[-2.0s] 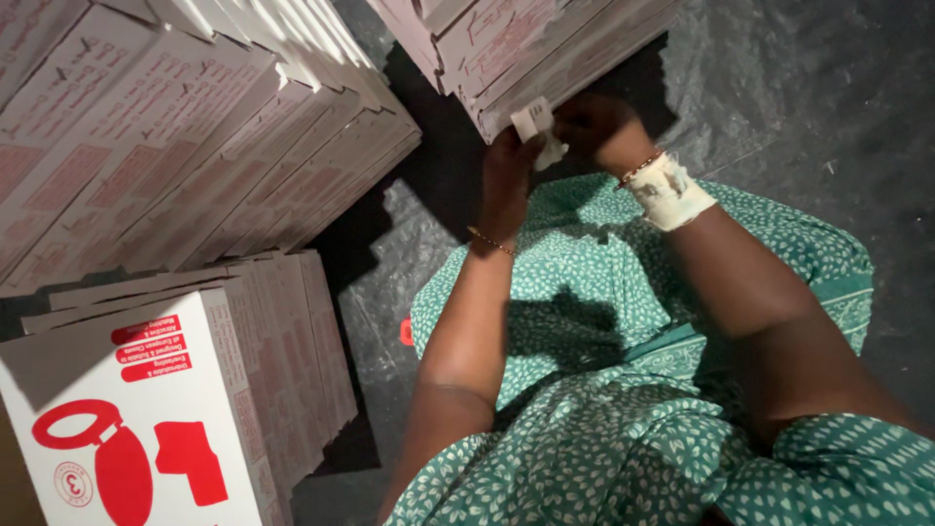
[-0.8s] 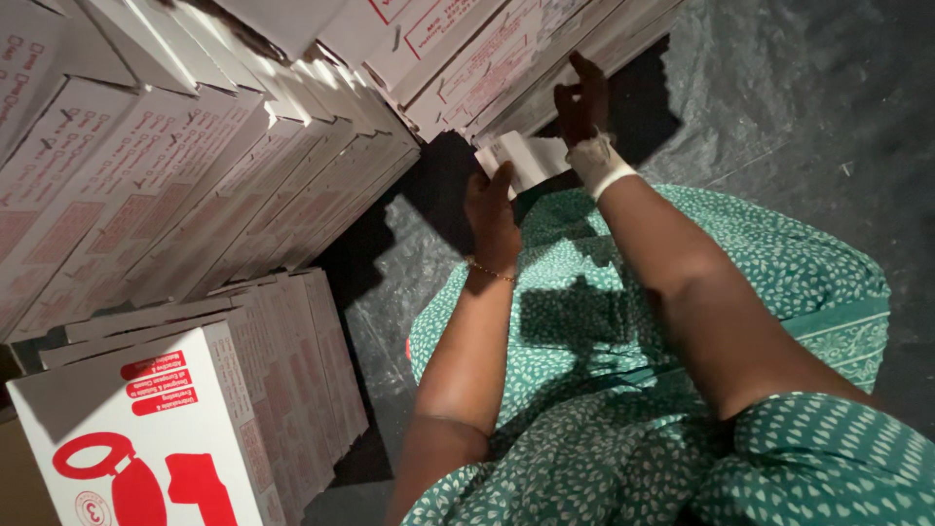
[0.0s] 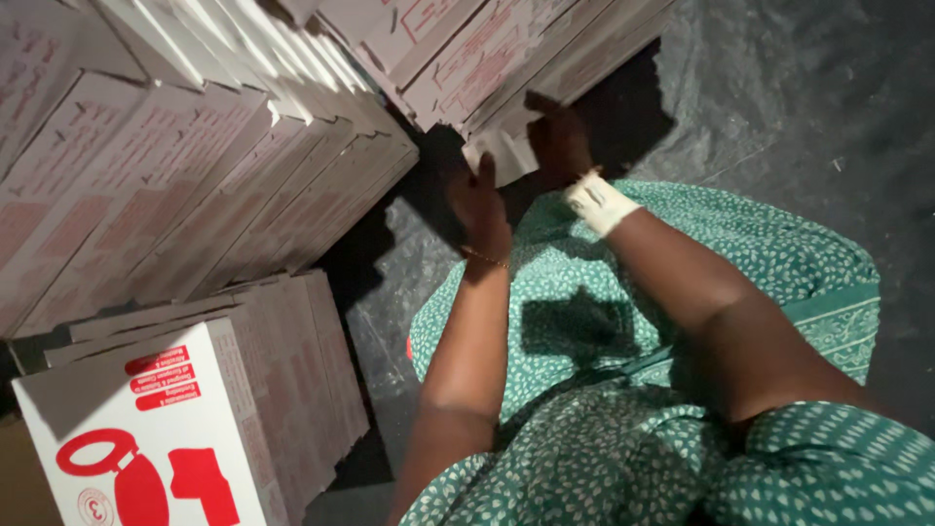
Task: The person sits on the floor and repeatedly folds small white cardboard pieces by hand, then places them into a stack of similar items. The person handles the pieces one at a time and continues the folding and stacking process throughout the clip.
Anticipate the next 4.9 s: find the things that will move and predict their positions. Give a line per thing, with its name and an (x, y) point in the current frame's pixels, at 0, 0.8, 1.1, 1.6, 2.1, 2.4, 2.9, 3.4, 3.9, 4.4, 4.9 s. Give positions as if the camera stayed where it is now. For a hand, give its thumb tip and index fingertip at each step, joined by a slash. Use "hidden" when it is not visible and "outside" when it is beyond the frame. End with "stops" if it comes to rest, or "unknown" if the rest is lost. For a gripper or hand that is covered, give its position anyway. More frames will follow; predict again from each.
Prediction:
white sticker label roll: (497, 155) (526, 152) (501, 155) (516, 157) (515, 155) (513, 153) (511, 157) (512, 160) (517, 158) (517, 157) (505, 151)
small white sticker label: hidden hidden (573, 109) (570, 70) (566, 70) (568, 69) (563, 78) (578, 103) (558, 84) hidden hidden
left hand: (492, 154)/(489, 180) (522, 157)/(520, 152) (495, 157)/(497, 150) (510, 159)/(510, 152) (509, 161)/(511, 155) (508, 158)/(508, 152) (506, 160)/(509, 156) (508, 161)/(508, 155) (513, 161)/(513, 156) (514, 157)/(512, 159) (505, 157)/(503, 151)
right hand: (537, 126)/(532, 101) (558, 136)/(556, 136) (583, 111)/(577, 98) (550, 103)/(561, 68) (563, 77)/(557, 71) (566, 64)/(554, 75) (569, 74)/(591, 71) (576, 102)/(596, 96) (558, 83)/(575, 76) (568, 79)/(574, 59) (522, 124)/(523, 100)

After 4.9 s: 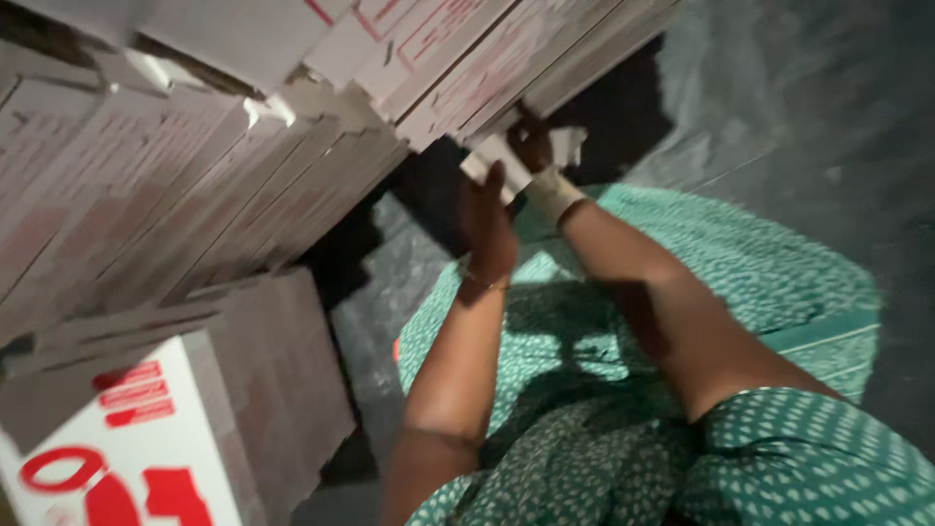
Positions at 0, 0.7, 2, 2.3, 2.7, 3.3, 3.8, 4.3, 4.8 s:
white sticker label roll: (497, 162) (514, 165) (547, 182) (545, 182) (516, 173) (526, 169) (524, 169) (507, 172) (517, 179)
small white sticker label: hidden hidden hidden hidden (564, 121) (555, 93) (539, 108) hidden hidden
left hand: (496, 169)/(494, 161) (509, 174)/(508, 182) (539, 207)/(539, 201) (535, 205)/(532, 205) (503, 194)/(500, 201) (520, 185)/(520, 183) (519, 183)/(512, 195) (503, 177)/(503, 182) (507, 177)/(508, 194)
right hand: (513, 129)/(514, 104) (528, 185)/(529, 174) (556, 196)/(554, 188) (561, 191)/(560, 186) (570, 127)/(566, 116) (539, 121)/(555, 93) (526, 125)/(546, 95) (508, 138)/(529, 101) (538, 172)/(536, 161)

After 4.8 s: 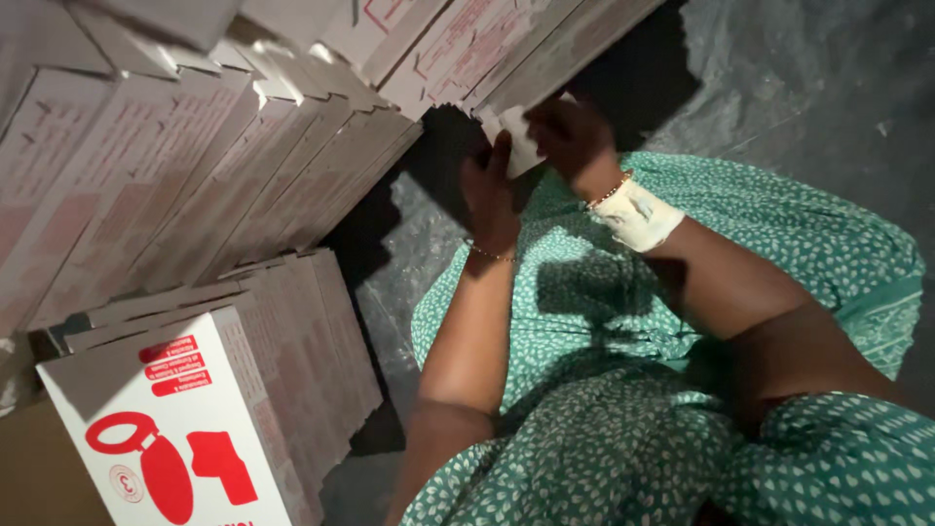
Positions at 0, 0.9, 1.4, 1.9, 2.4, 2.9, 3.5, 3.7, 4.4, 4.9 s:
white sticker label roll: (516, 139) (493, 147) (531, 143) (531, 151) (530, 149) (531, 144) (525, 142) (524, 133) (511, 149) (509, 148)
small white sticker label: hidden hidden hidden (565, 89) (545, 66) (540, 65) hidden hidden hidden hidden
left hand: (504, 136)/(508, 154) (493, 146)/(504, 144) (528, 157)/(525, 153) (523, 154)/(522, 162) (524, 151)/(522, 157) (523, 149)/(520, 151) (511, 147)/(513, 162) (512, 148)/(510, 158) (516, 161)/(513, 156) (503, 164)/(495, 149)
right hand: (535, 129)/(533, 118) (524, 155)/(516, 143) (565, 146)/(563, 131) (566, 96)/(569, 73) (534, 81)/(549, 51) (521, 77)/(546, 32) (540, 111)/(539, 92) (550, 145)/(544, 133) (525, 155)/(529, 142) (594, 91)/(592, 82)

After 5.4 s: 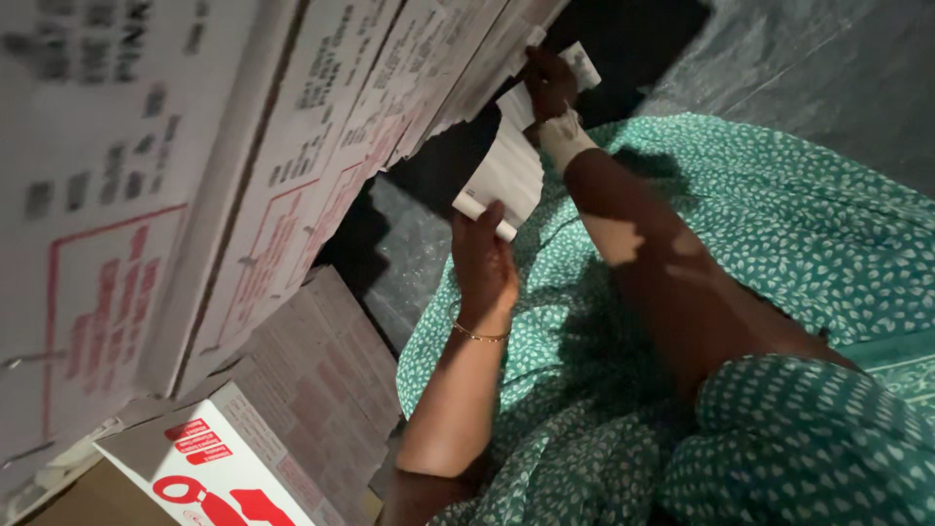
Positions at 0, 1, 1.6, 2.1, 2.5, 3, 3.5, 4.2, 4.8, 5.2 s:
small white sticker label: hidden hidden hidden hidden hidden (561, 71) (516, 52) hidden hidden hidden
left hand: (495, 208)/(480, 186) (470, 207)/(484, 192) (480, 190)/(494, 206) (485, 193)/(492, 202) (509, 205)/(515, 190) (491, 214)/(489, 193) (506, 205)/(495, 181) (494, 206)/(490, 193) (498, 182)/(495, 200) (509, 195)/(505, 183)
right hand: (526, 68)/(527, 41) (482, 125)/(479, 98) (500, 213)/(498, 197) (502, 223)/(506, 186) (539, 175)/(540, 159) (559, 72)/(551, 62) (514, 75)/(512, 47) (477, 69)/(486, 34) (522, 138)/(519, 117) (507, 201)/(509, 187)

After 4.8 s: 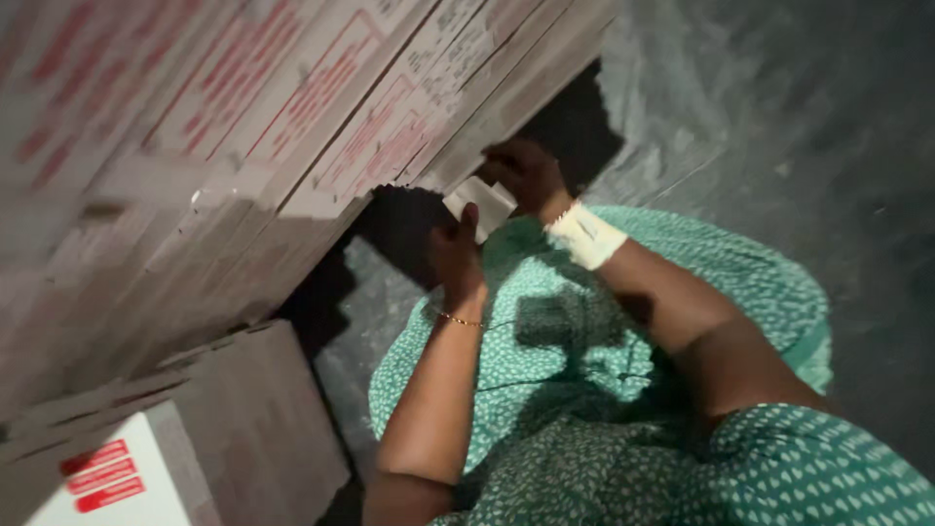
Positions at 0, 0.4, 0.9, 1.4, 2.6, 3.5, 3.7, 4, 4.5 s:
white sticker label roll: (479, 205) (469, 198) (459, 210) (467, 225) (489, 184) (462, 214) (460, 259) (400, 413) outside
left hand: (471, 208)/(466, 227) (479, 217)/(476, 209) (465, 224)/(473, 235) (463, 239)/(456, 222) (484, 215)/(482, 199) (462, 229)/(456, 234) (461, 273)/(460, 270) (398, 430)/(402, 403) outside/(357, 524)
right hand: (492, 174)/(491, 160) (479, 211)/(482, 201) (472, 238)/(469, 220) (513, 206)/(511, 196) (482, 151)/(482, 131) (490, 200)/(485, 187) (490, 282)/(481, 265) (413, 454)/(408, 435) outside

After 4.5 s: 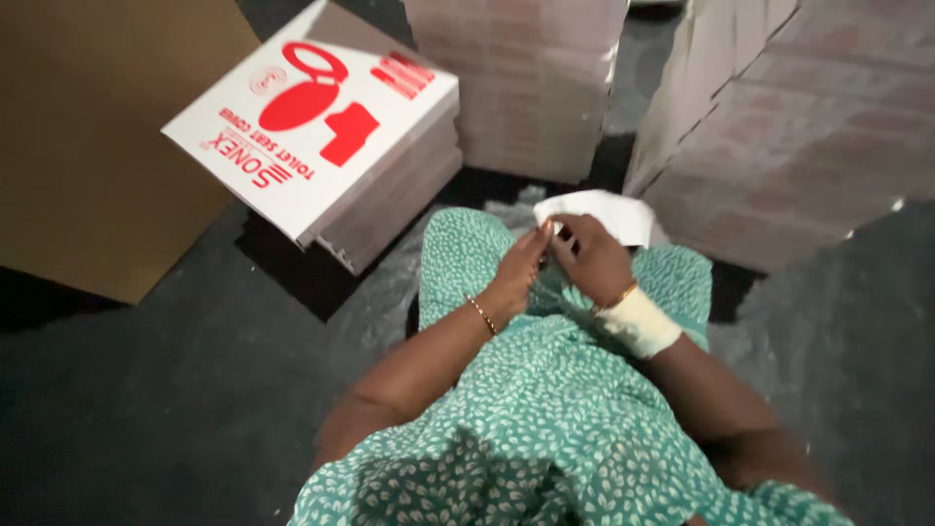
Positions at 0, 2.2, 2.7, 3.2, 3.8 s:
white sticker label roll: (581, 210) (515, 177) (519, 167) (519, 152) (523, 136)
left hand: (543, 228)/(564, 232) (523, 168)/(524, 170) (521, 157)/(529, 168) (517, 150)/(518, 155) (525, 146)/(539, 148)

